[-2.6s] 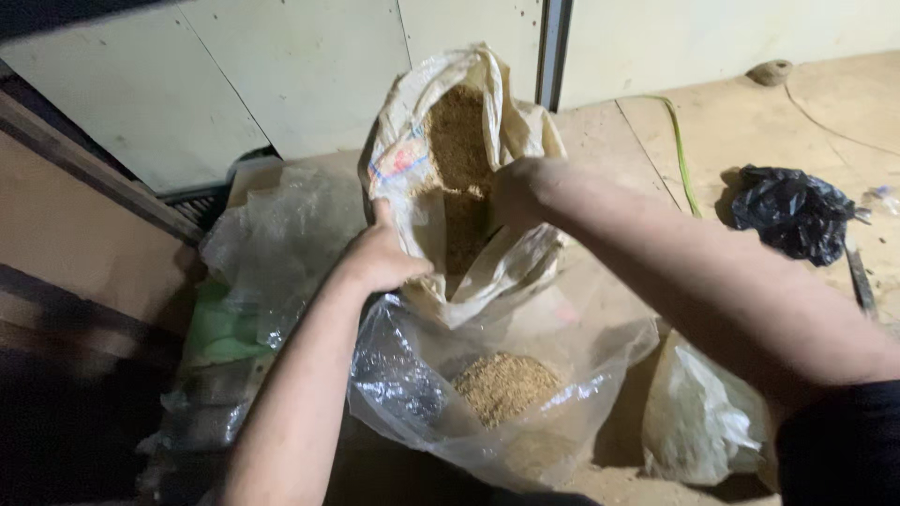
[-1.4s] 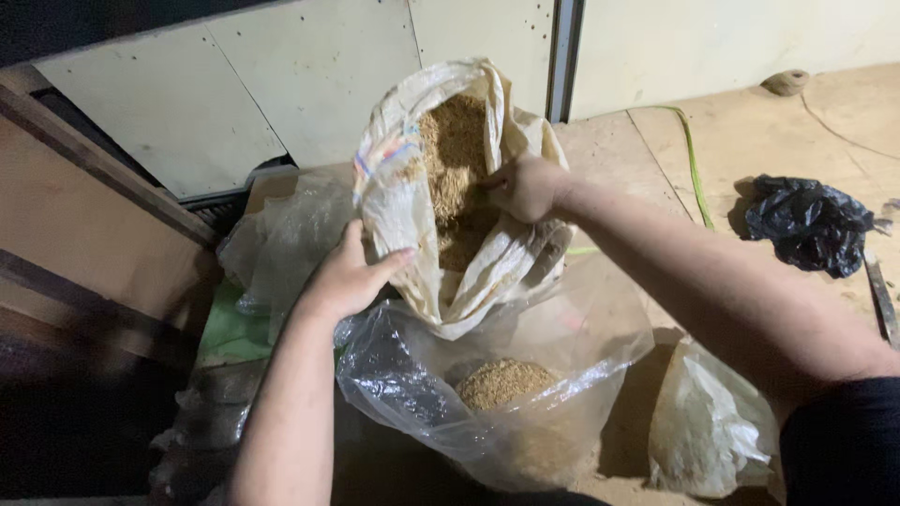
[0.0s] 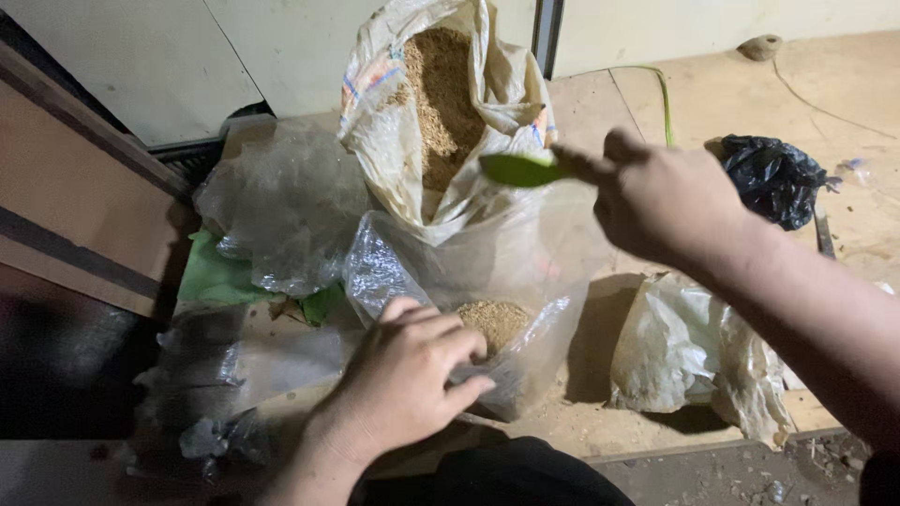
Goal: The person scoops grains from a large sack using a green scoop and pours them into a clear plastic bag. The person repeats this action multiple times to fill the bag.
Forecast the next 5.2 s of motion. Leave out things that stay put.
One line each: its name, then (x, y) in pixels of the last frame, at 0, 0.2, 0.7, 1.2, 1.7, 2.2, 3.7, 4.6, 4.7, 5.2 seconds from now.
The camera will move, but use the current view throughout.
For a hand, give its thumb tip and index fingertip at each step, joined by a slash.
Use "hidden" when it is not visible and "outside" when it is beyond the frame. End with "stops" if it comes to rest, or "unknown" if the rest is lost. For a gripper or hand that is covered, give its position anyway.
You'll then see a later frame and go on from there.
green plastic scoop: (532, 170) (521, 113) (450, 96) (456, 65) (441, 91) (452, 146) (444, 91) (530, 269) (545, 279) (504, 117)
large white grain sack: (447, 124) (447, 124) (444, 136) (434, 127) (448, 139) (444, 158) (439, 136) stops
left hand: (494, 382)/(476, 359) (444, 304)/(428, 277) (393, 169)/(351, 99) (346, 153)/(342, 99) (388, 169)/(349, 126) (391, 167)/(349, 126) (399, 272)/(388, 245) (445, 382)/(448, 379) (449, 381)/(454, 376) (371, 332)/(356, 291)
right hand: (608, 180)/(591, 159) (591, 134)/(553, 97) (465, 116)/(472, 110) (472, 80)/(484, 87) (470, 95)/(465, 102) (477, 154)/(455, 154) (486, 101)/(464, 102) (583, 270)/(571, 241) (600, 273)/(585, 243) (555, 154)/(546, 122)

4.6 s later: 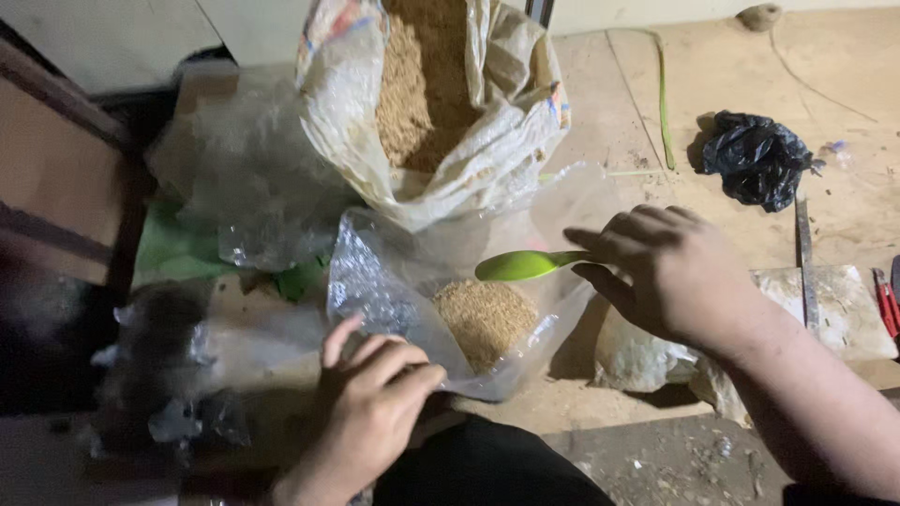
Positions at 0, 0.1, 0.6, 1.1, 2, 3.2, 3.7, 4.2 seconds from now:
green plastic scoop: (527, 264) (543, 275) (509, 91) (457, 119) (449, 133) (421, 81) (434, 57) (511, 141)
large white grain sack: (433, 98) (433, 98) (433, 98) (408, 96) (431, 118) (415, 105) (430, 121) (430, 121)
left hand: (431, 382)/(435, 379) (436, 382)/(441, 376) (353, 329)/(336, 285) (400, 158)/(414, 115) (412, 213)/(409, 86) (396, 148)/(373, 139) (406, 247)/(405, 231) (405, 205)/(399, 201)
right hand: (584, 269)/(574, 236) (603, 273)/(589, 239) (563, 138)/(554, 100) (484, 129)/(486, 126) (458, 147)/(463, 151) (446, 104)/(447, 91) (467, 77)/(477, 74) (573, 150)/(556, 143)

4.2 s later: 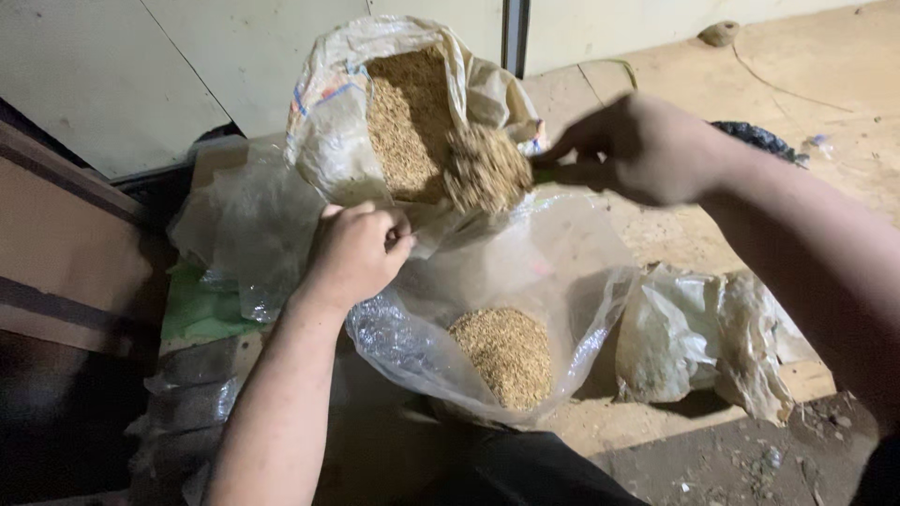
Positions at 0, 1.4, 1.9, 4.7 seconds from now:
green plastic scoop: (499, 170) (602, 238) (641, 205) (558, 130)
clear plastic bag of grain: (495, 330) (471, 317) (477, 313) (460, 314)
left hand: (410, 241)/(403, 238) (389, 344)/(402, 328) (376, 317)/(379, 308) unknown
right hand: (557, 171)/(541, 167) (619, 267)/(610, 256) (625, 228)/(637, 217) (594, 208)/(604, 167)

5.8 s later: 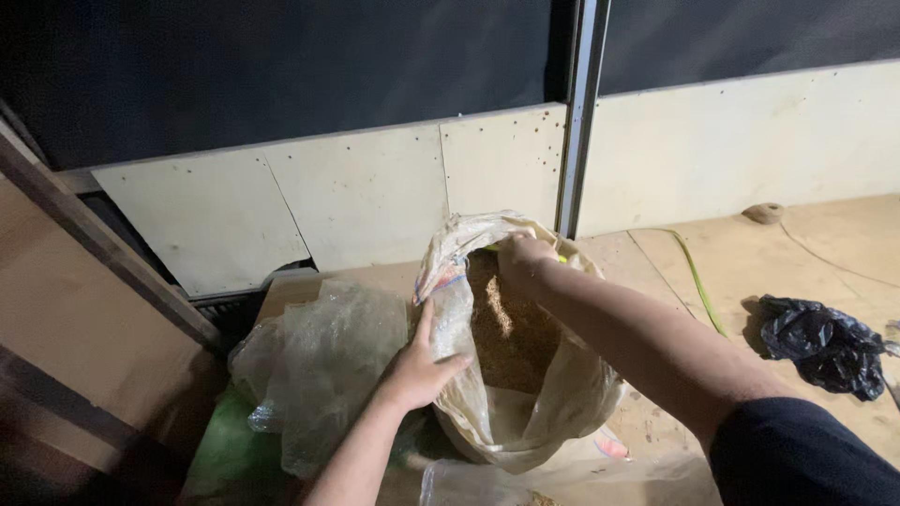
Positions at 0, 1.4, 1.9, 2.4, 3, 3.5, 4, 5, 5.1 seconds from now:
green plastic scoop: (495, 250) (522, 354) (523, 302) (552, 291) (623, 478) outside outside outside outside
left hand: (469, 358)/(424, 297) (430, 344)/(387, 277) (434, 359)/(395, 306) (439, 373)/(401, 322) (472, 503)/(437, 441) outside outside outside outside
right hand: (510, 272)/(511, 267) (537, 344)/(530, 334) (555, 305)/(564, 315) (593, 302)/(613, 312) (704, 479)/(702, 469) outside outside outside outside

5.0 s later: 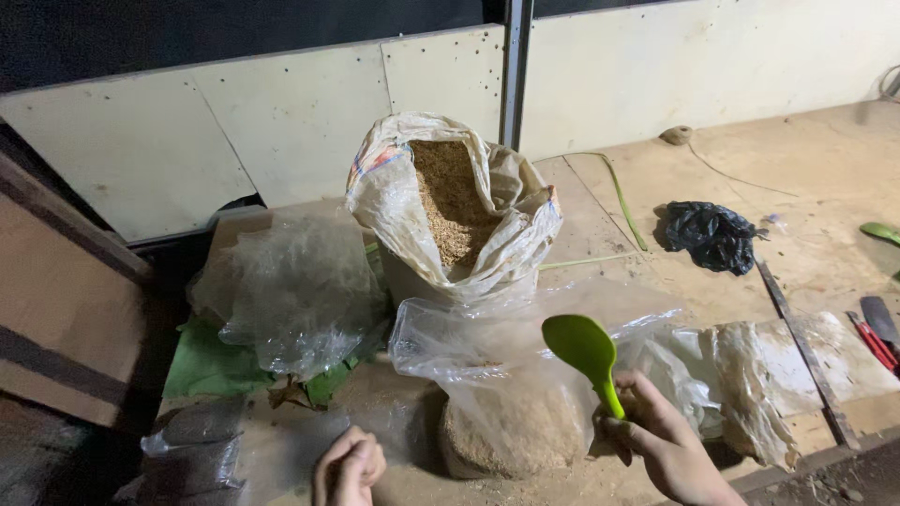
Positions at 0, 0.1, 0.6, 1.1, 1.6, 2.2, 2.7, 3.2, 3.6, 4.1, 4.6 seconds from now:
green plastic scoop: (586, 356) (588, 362) (677, 293) (540, 224) (469, 243) (500, 199) (493, 223) (480, 236) (469, 242) (473, 240) (471, 203)
left hand: (362, 446)/(357, 469) (376, 444)/(371, 469) (419, 435)/(422, 439) (444, 338)/(426, 323) (465, 309)/(436, 259) (449, 264)/(436, 271) (424, 266)/(417, 267) (417, 253)/(414, 245) (421, 250)/(418, 239) (418, 248)/(414, 239) (406, 252)/(381, 236)
right hand: (619, 427)/(610, 387) (625, 432)/(614, 393) (718, 363)/(705, 325) (599, 241)/(568, 217) (505, 229)/(472, 233) (530, 189)/(504, 187) (515, 209)/(501, 210) (497, 237)/(492, 240) (478, 246)/(466, 240) (479, 239)/(467, 237) (507, 202)/(489, 200)

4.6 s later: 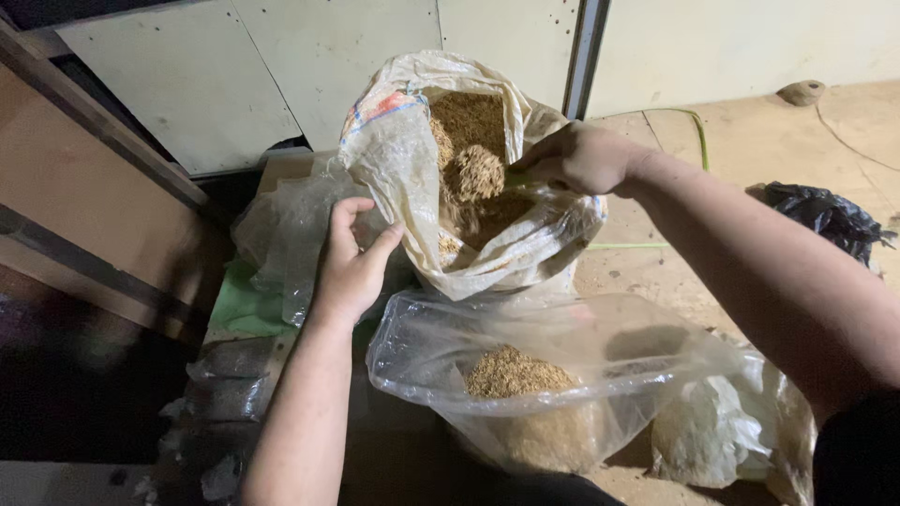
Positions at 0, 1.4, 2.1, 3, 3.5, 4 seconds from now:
green plastic scoop: (488, 174) (595, 308) (822, 366) (757, 231) (757, 225) (661, 320)
left hand: (398, 228)/(375, 205) (475, 381)/(435, 331) (320, 436)/(303, 404) (376, 316)/(369, 342) (361, 319)/(362, 321) (358, 341)/(416, 309)
right hand: (531, 178)/(512, 172) (677, 335)/(654, 299) (769, 417)/(767, 426) (744, 298)/(747, 289) (735, 294)/(753, 300) (743, 330)/(712, 313)

